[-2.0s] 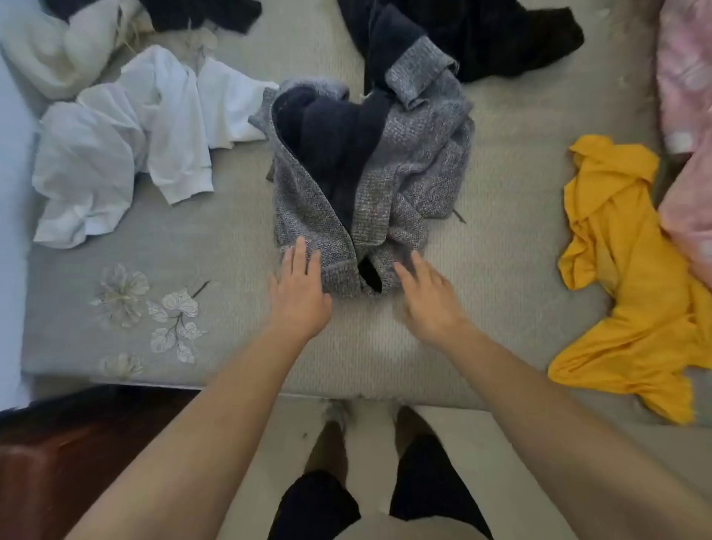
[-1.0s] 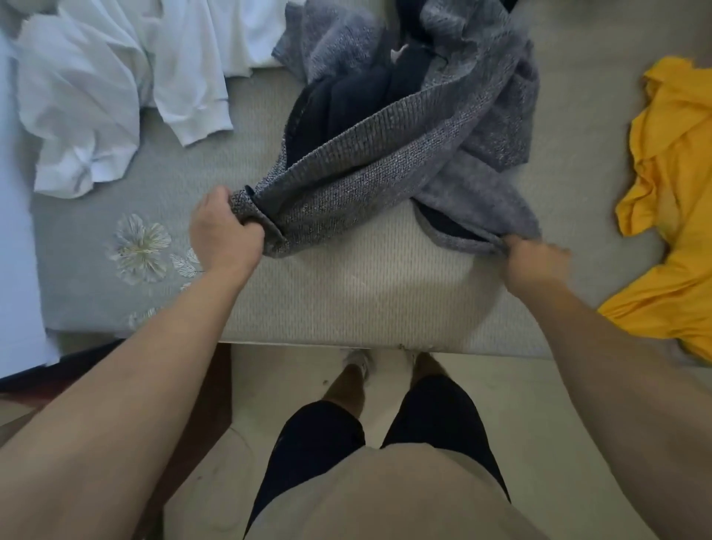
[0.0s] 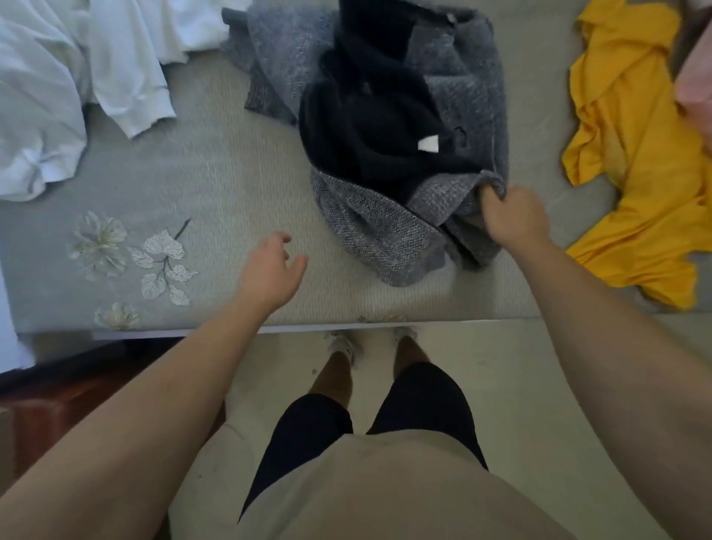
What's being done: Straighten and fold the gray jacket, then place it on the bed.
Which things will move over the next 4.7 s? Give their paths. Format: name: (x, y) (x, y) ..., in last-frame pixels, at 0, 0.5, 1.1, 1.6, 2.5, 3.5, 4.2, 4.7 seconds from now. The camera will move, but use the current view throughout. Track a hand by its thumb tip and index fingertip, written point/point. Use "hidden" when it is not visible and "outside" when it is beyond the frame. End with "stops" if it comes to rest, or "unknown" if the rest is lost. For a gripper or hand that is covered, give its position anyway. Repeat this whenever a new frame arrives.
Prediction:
gray knit hooded jacket: (395, 134) (422, 140) outside (294, 207) (265, 121) (306, 156) (297, 190) (274, 180)
left hand: (307, 251)/(286, 235) (373, 221)/(371, 224) unknown
right hand: (488, 187)/(497, 208) (457, 258)/(485, 254) unknown

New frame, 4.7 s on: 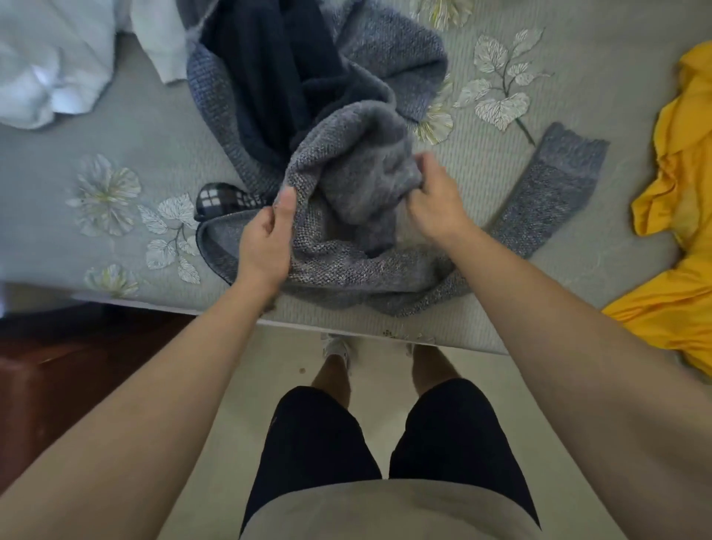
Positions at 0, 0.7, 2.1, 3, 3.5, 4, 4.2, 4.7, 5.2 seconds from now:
gray knit hooded jacket: (334, 161) hidden hidden outside hidden outside (472, 40) (409, 163) (451, 134)

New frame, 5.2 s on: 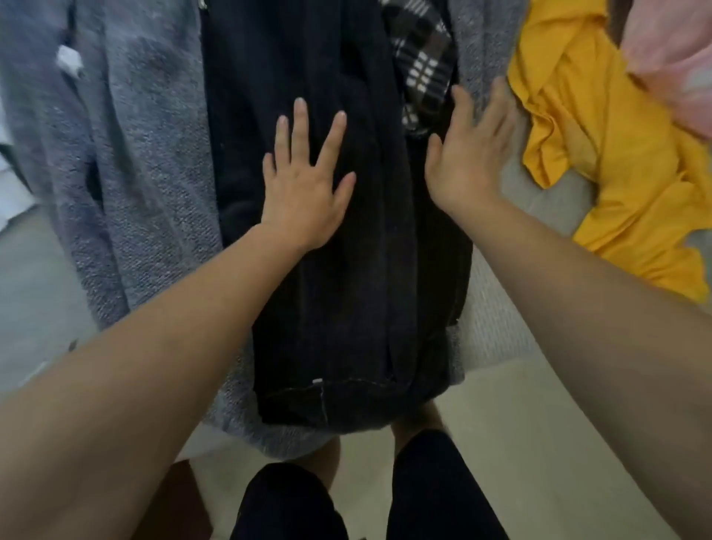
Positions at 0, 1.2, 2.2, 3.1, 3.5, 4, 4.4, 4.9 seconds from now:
gray knit hooded jacket: (300, 178) (387, 135) (284, 178) (310, 165) (312, 164) (314, 162) (325, 169) (304, 170)
left hand: (349, 173)/(332, 113) (409, 82)/(385, 43) (258, 170)/(245, 127) (270, 19)/(267, 22) (273, 37)/(261, 37) (273, 34)/(259, 35) (283, 61)/(263, 39) (282, 197)/(280, 171)
right hand: (444, 138)/(466, 89) outside (353, 199)/(372, 168) (425, 14)/(423, 28) (440, 29)/(439, 61) (555, 120)/(593, 100) (429, 199)/(454, 158) (365, 298)/(363, 277)

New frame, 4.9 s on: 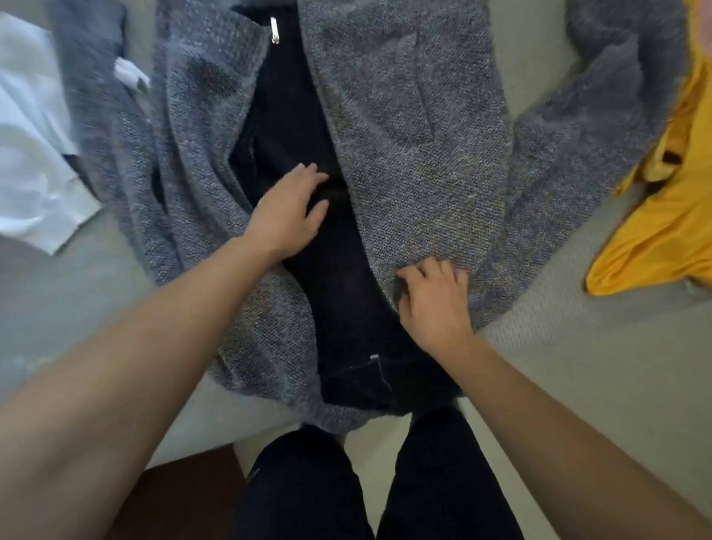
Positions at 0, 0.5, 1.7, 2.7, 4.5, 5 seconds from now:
gray knit hooded jacket: (345, 173) (329, 180) (324, 157) (336, 157) (280, 206) (287, 198)
left hand: (325, 201)/(321, 174) (227, 145)/(207, 144) (248, 99)/(202, 62) (239, 95)/(204, 61) unknown
right hand: (405, 295)/(402, 274) (284, 305)/(282, 301) outside/(279, 19) (293, 131)/(304, 78) (212, 348)/(223, 324) (206, 335)/(184, 254)

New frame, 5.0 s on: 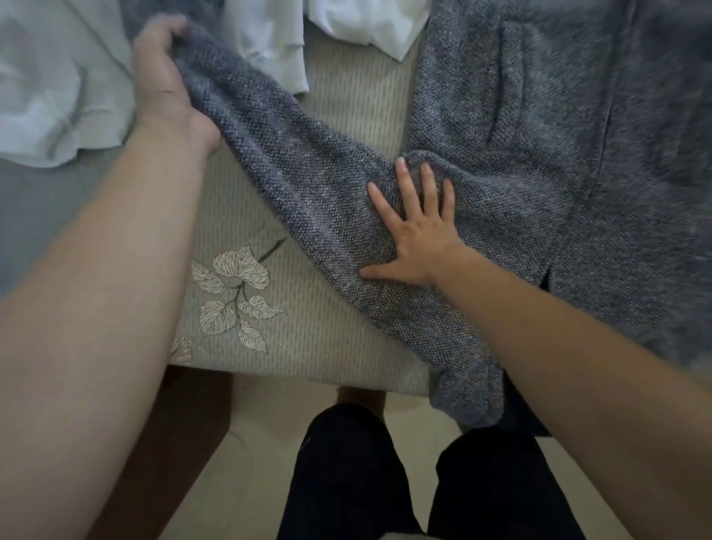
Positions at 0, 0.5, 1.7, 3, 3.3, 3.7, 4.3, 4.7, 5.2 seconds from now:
gray knit hooded jacket: (545, 178) (634, 170) (592, 211) (612, 279) (616, 244) (636, 212) (635, 190) (599, 185) (609, 176)
right hand: (360, 272)/(375, 179) (704, 176)/(633, 172) (581, 417)/(596, 388) (637, 379)/(647, 352) outside outside outside (550, 278)/(558, 235) (539, 244)/(549, 225)

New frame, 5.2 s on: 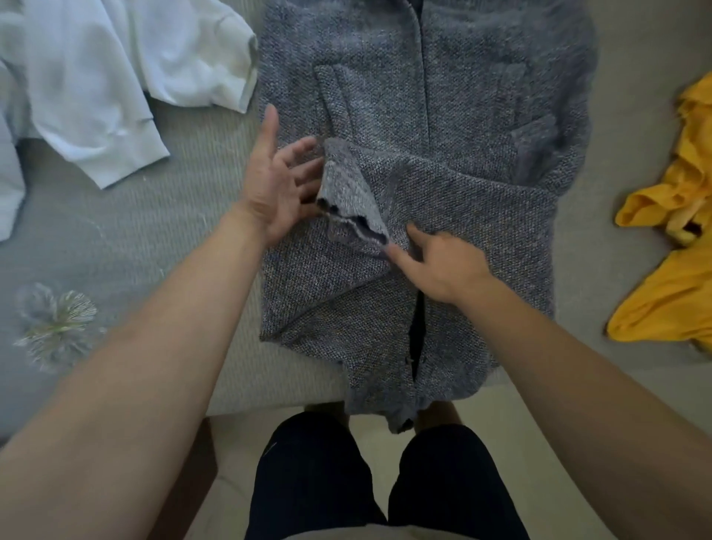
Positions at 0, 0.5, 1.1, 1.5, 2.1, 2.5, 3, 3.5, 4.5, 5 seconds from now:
gray knit hooded jacket: (423, 178) (422, 184) (427, 173) (421, 186) (432, 233) (428, 311) (426, 369) (428, 328) (463, 336) (484, 452)
left hand: (278, 114)/(321, 151) (282, 194)/(269, 145) (380, 159)/(368, 106) (392, 240)/(363, 175) (401, 402)/(373, 397) (380, 448)/(369, 428) (395, 491)/(396, 482) (369, 381)/(357, 353) (376, 466)/(382, 436) (369, 535)/(373, 516)
right hand: (387, 246)/(409, 224) (412, 198)/(398, 149) (483, 197)/(523, 157) (452, 247)/(493, 196) (486, 366)/(482, 364) (448, 417)/(452, 413) (468, 474)/(446, 476) (494, 353)/(498, 316) (519, 456)/(514, 426) outside

